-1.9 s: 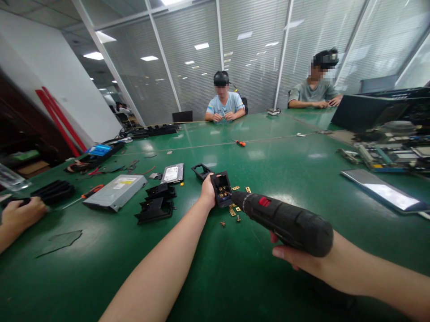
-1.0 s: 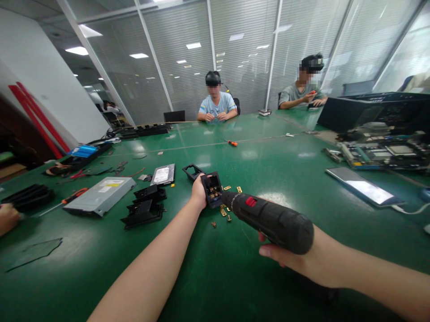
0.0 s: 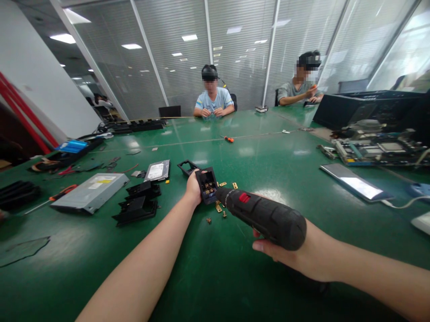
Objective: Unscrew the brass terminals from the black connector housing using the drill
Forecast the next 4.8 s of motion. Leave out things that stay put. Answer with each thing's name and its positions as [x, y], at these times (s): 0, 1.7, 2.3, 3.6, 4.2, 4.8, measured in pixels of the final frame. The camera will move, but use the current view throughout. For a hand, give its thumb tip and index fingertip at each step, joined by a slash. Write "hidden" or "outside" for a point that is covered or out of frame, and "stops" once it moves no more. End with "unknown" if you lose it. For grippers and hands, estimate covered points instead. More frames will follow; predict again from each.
right hand: [253, 244]/[238, 207] [253, 249]/[242, 216] [253, 247]/[250, 229] [255, 248]/[251, 230] [251, 247]/[240, 219] [252, 246]/[238, 210]

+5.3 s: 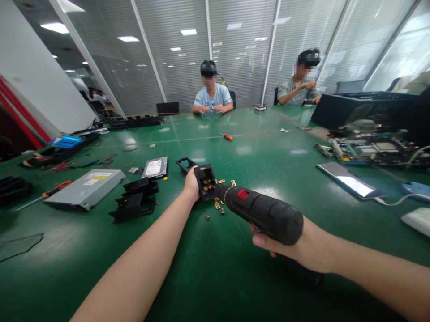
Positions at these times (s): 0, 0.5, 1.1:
black cordless drill: [259, 212] [254, 212] [252, 216]
right hand: [248, 240]/[239, 209] [245, 245]/[246, 222] [247, 245]/[236, 213]

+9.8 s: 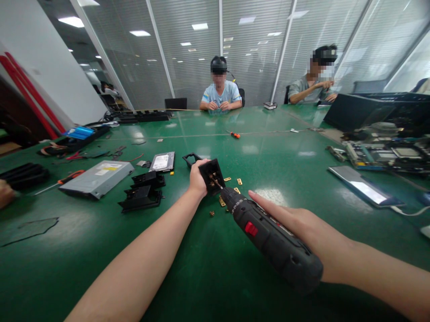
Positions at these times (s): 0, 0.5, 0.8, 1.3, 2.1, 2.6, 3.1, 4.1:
black cordless drill: [271, 238] [274, 233] [280, 228] [275, 223] [275, 225] [272, 230] [274, 240] [275, 236]
right hand: [269, 253]/[250, 193] [264, 252]/[247, 190] [263, 248]/[251, 190] [262, 255]/[248, 189] [260, 258]/[250, 191] [261, 268]/[252, 232] [256, 280]/[241, 217] [264, 273]/[244, 200]

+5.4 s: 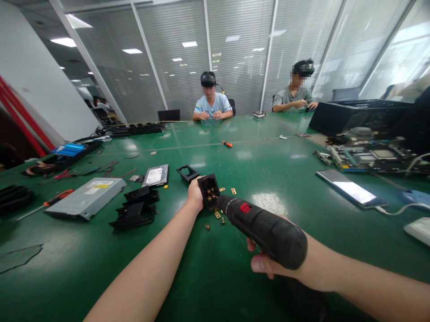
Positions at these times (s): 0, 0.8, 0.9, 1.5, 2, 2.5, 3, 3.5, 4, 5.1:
black cordless drill: [261, 229] [264, 225] [264, 227] [260, 232] [259, 232] [260, 233] [261, 238] [264, 244] [262, 243] [261, 239]
right hand: [249, 275]/[252, 248] [248, 258]/[254, 247] [248, 260]/[253, 244] [244, 268]/[251, 248] [244, 266]/[253, 251] [245, 270]/[253, 253] [246, 269]/[250, 251] [241, 268]/[238, 249] [248, 270]/[244, 254] [246, 269]/[252, 256]

